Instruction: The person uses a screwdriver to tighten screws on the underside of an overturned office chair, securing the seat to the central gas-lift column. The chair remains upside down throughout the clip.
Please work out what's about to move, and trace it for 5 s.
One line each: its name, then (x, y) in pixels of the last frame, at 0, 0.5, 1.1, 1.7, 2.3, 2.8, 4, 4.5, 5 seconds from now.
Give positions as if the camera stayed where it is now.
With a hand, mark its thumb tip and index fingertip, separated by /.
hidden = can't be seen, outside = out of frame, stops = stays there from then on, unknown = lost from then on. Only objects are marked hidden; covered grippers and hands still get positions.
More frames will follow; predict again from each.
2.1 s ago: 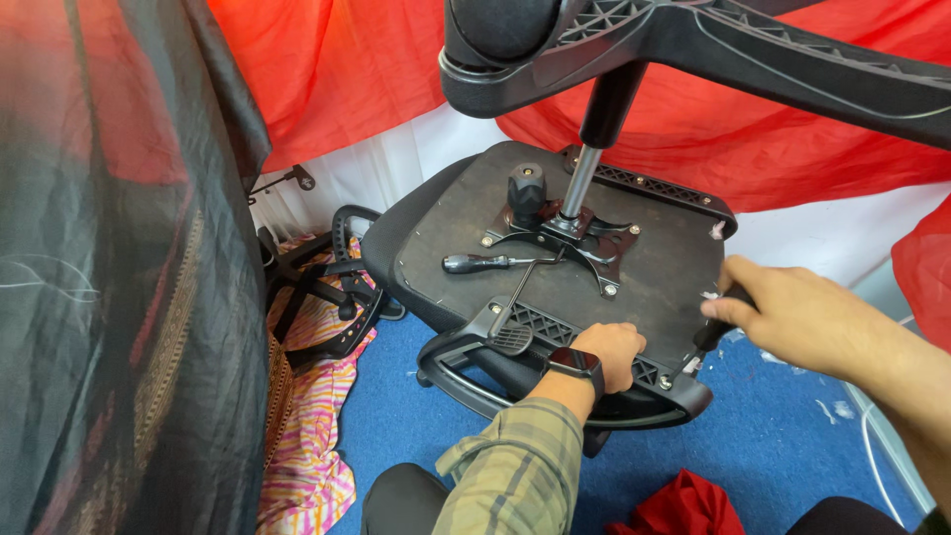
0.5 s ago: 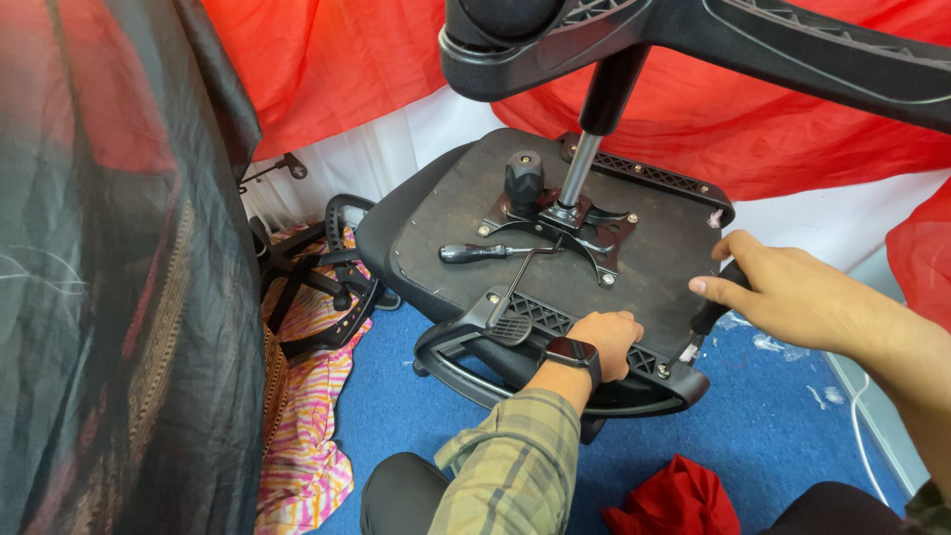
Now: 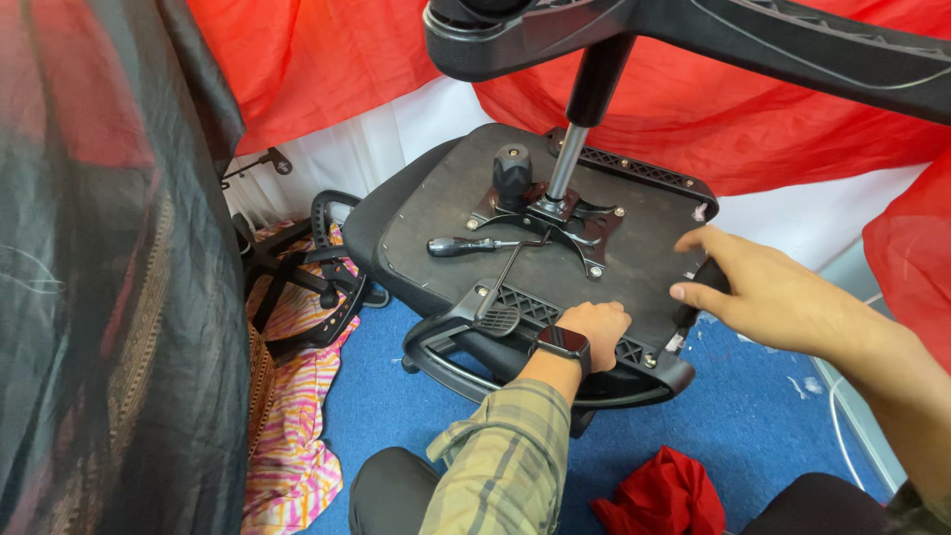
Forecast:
long black-handled screwdriver: (691, 306) (694, 308) (684, 316) (669, 314) (685, 281) (696, 282) (672, 279) (625, 263) (596, 237)
left hand: (603, 350)/(617, 333) (600, 349)/(616, 333) (581, 340)/(601, 324) (579, 337)/(597, 324) (619, 349)/(620, 330) (621, 350)/(628, 336) (618, 351)/(615, 338) (582, 330)/(585, 324) (549, 315)/(544, 277)
right hand: (680, 292)/(686, 251) (676, 287)/(697, 283) (696, 298)/(713, 288) (680, 323)/(665, 296) (701, 270)/(709, 253) (717, 260)/(731, 251) (680, 253)/(703, 246) (618, 230)/(649, 223) (589, 207)/(620, 197)

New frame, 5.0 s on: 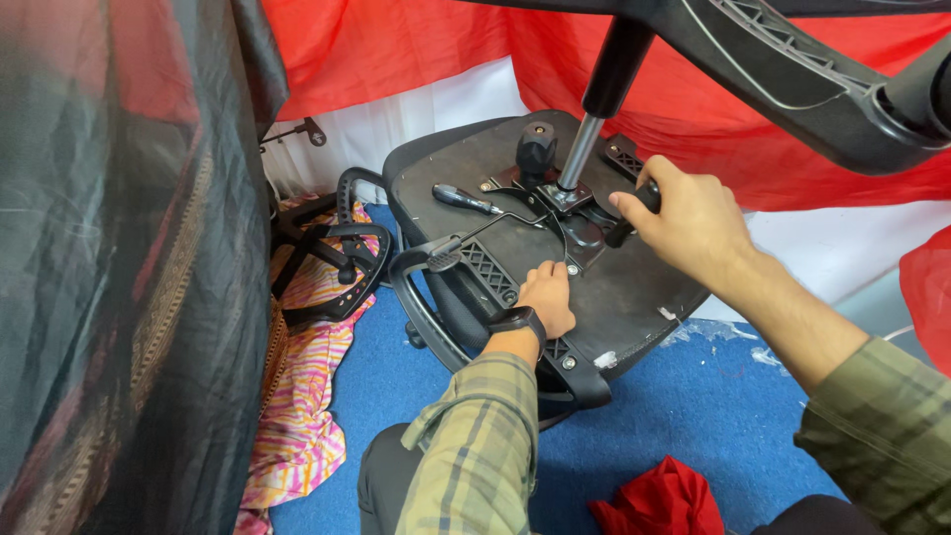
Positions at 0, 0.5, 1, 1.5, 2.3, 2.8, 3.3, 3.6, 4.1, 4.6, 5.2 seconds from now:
right hand: (617, 201)/(649, 194) (602, 212)/(635, 202) (615, 216)/(635, 192) (615, 213)/(638, 190) (609, 219)/(622, 201) (605, 236)/(590, 207) (605, 217)/(635, 159) (617, 220)/(605, 198) (609, 215)/(611, 194) (607, 213)/(610, 194) (620, 213)/(614, 196)

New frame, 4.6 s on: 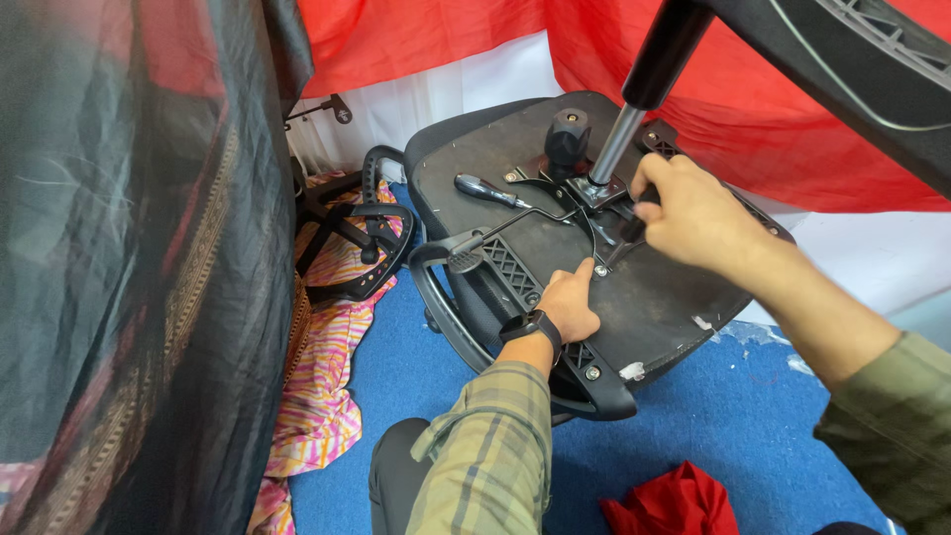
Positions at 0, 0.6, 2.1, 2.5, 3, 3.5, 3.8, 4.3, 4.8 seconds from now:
right hand: (638, 212)/(642, 191) (652, 212)/(646, 194) (637, 215)/(664, 162) (643, 200)/(687, 147) (639, 197)/(676, 158) (666, 203)/(711, 171) (652, 220)/(636, 176) (649, 217)/(662, 159) (662, 214)/(704, 159)

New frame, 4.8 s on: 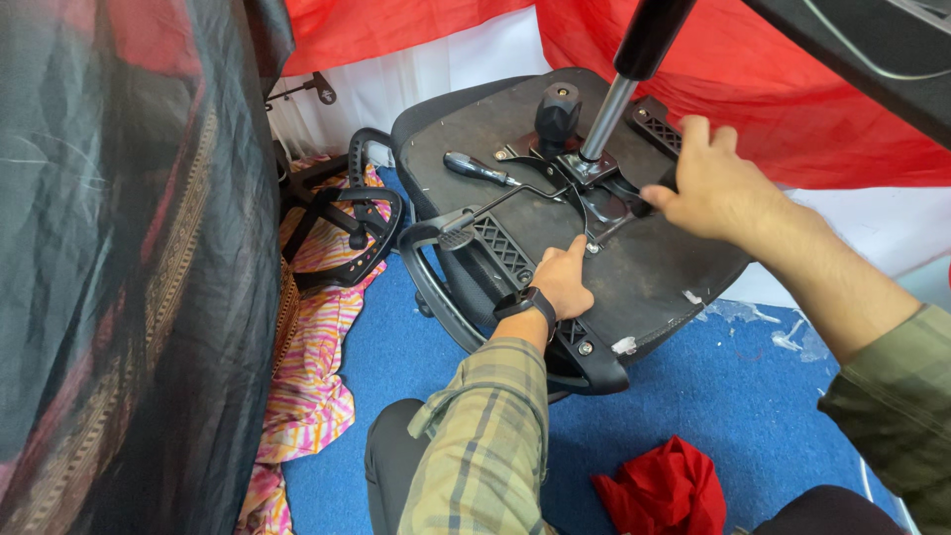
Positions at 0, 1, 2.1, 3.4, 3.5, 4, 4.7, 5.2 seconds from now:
long black-handled screwdriver: (642, 205) (642, 211) (707, 292) (642, 279) (667, 259) (706, 249) (695, 269) (705, 284)
black office chair: (587, 168) (587, 169) (580, 170) (566, 177) (563, 177) (560, 173) (557, 181) (544, 181)
left hand: (578, 292)/(579, 234) (580, 292)/(581, 237) (582, 302)/(589, 242) (567, 289)/(545, 247) (568, 293)/(544, 246) (567, 294)/(541, 243) (595, 296)/(606, 271) (645, 323)/(640, 291)
right hand: (655, 195)/(697, 139) (653, 196)/(674, 157) (675, 304)/(686, 326) (633, 311)/(654, 318) (653, 287)/(673, 293) (702, 280)/(712, 278) (698, 302)/(700, 302) (697, 295)/(718, 322)

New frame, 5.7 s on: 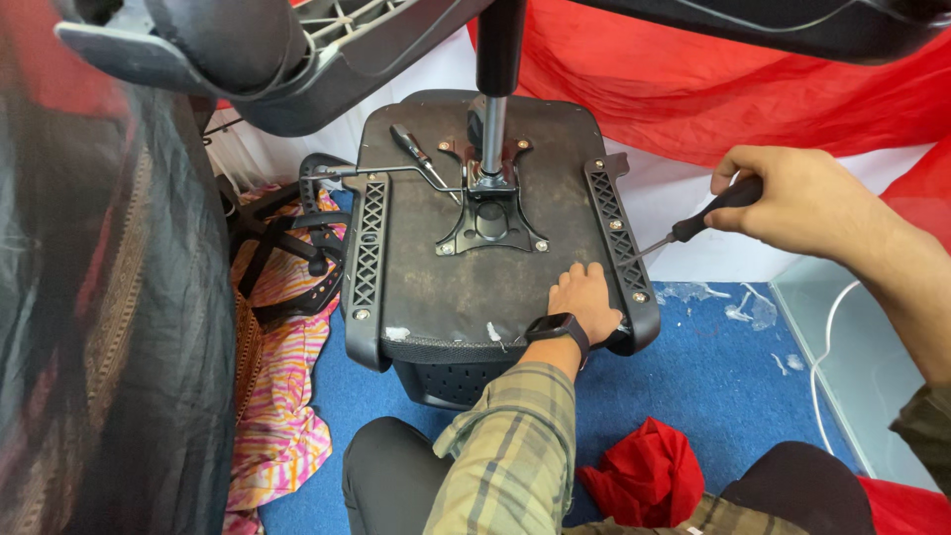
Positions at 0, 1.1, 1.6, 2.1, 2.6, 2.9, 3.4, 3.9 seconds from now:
long black-handled screwdriver: (692, 226) (698, 248) (694, 249) (687, 249) (674, 243) (673, 246) (680, 250) (680, 258)
left hand: (614, 316)/(596, 280) (635, 312)/(635, 288) (637, 313)/(634, 288) (636, 311)/(633, 286) (632, 316)/(631, 284) (632, 322)/(632, 286) stops
right hand: (715, 222)/(729, 196) (726, 248)/(711, 225) (729, 246)/(711, 225) (695, 225)/(740, 208) (669, 205)/(698, 195) (669, 224)/(698, 205) (690, 221)/(726, 220) (686, 230)/(727, 230)

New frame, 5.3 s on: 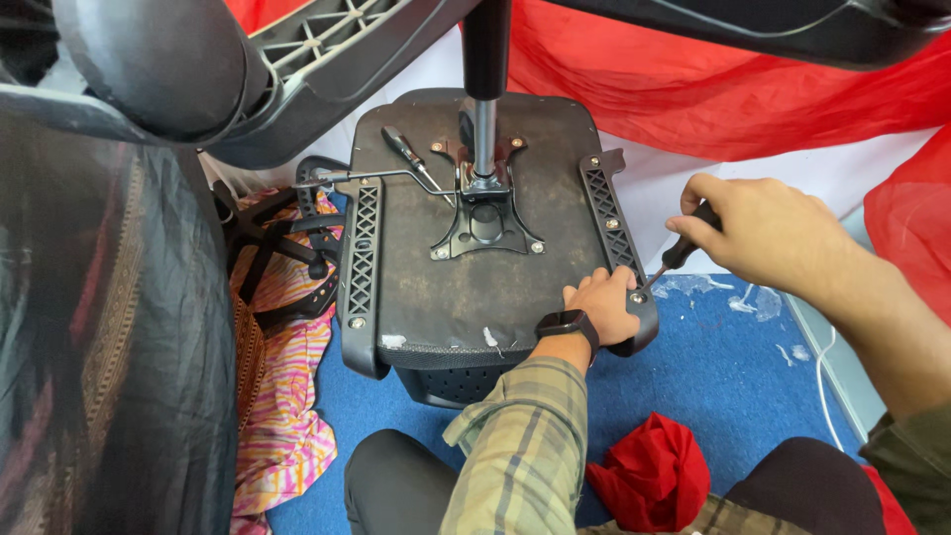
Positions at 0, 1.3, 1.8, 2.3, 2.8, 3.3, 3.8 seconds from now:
long black-handled screwdriver: (679, 251) (668, 242) (676, 240) (666, 239) (672, 236) (662, 238) (661, 239)
left hand: (629, 322)/(630, 283) (630, 349)/(630, 284) (629, 346)/(629, 288) (629, 339)/(627, 288) stops
right hand: (679, 228)/(700, 212) (674, 224)/(668, 205) (667, 211)/(703, 206) (655, 210)/(688, 199) (674, 201)/(712, 197) (664, 207)/(665, 181) (668, 201)/(683, 185)

